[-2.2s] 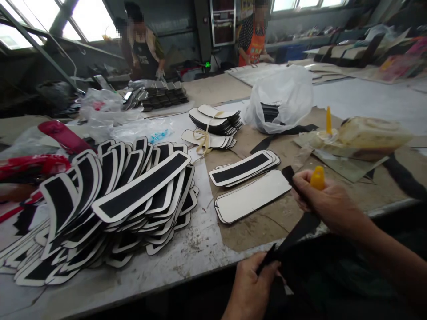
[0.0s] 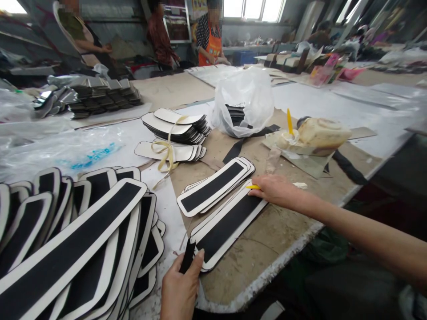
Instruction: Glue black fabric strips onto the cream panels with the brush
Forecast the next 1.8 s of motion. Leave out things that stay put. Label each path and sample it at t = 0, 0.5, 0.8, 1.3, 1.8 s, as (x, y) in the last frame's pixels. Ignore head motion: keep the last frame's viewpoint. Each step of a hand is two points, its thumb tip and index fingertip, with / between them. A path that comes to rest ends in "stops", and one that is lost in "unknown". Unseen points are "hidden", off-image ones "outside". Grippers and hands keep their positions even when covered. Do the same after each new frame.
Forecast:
yellow-handled glue brush: (274, 187) (279, 185) (288, 184) (288, 190) (303, 208)
black fabric strip: (228, 224) (228, 225) (231, 224) (237, 221) (237, 234)
cream panel: (230, 226) (230, 226) (233, 225) (238, 223) (238, 236)
bunch of black fabric strips: (188, 257) (187, 258) (186, 259) (185, 260) (162, 293)
right hand: (251, 192)/(256, 190) (253, 190)/(261, 186) (268, 179)/(270, 184) (263, 188)/(278, 193) (273, 199)/(286, 199)

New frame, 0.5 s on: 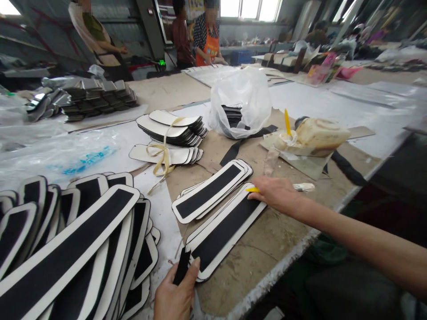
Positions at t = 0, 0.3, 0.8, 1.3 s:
yellow-handled glue brush: (278, 188) (286, 187) (286, 195) (301, 215)
black fabric strip: (225, 231) (228, 230) (233, 228) (233, 244)
cream panel: (227, 233) (230, 232) (234, 231) (234, 246)
bunch of black fabric strips: (182, 268) (181, 269) (179, 271) (153, 310)
right hand: (251, 194)/(258, 190) (265, 183)/(268, 188) (261, 192)/(275, 198) (271, 207)/(284, 205)

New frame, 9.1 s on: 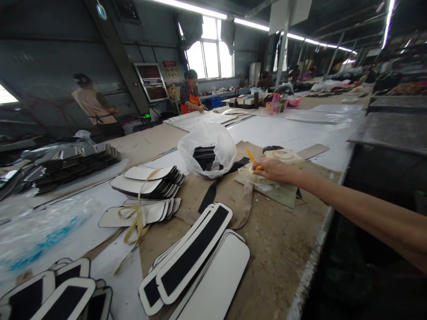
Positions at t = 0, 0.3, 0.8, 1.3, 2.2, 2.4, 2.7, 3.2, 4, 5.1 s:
yellow-handled glue brush: (259, 168) (271, 161) (244, 274) (211, 311) (244, 293) outside outside outside outside outside
right hand: (255, 170)/(255, 170) (271, 156)/(271, 158) (245, 255)/(244, 260) (204, 302)/(210, 300) (237, 296)/(230, 292) outside outside outside outside outside

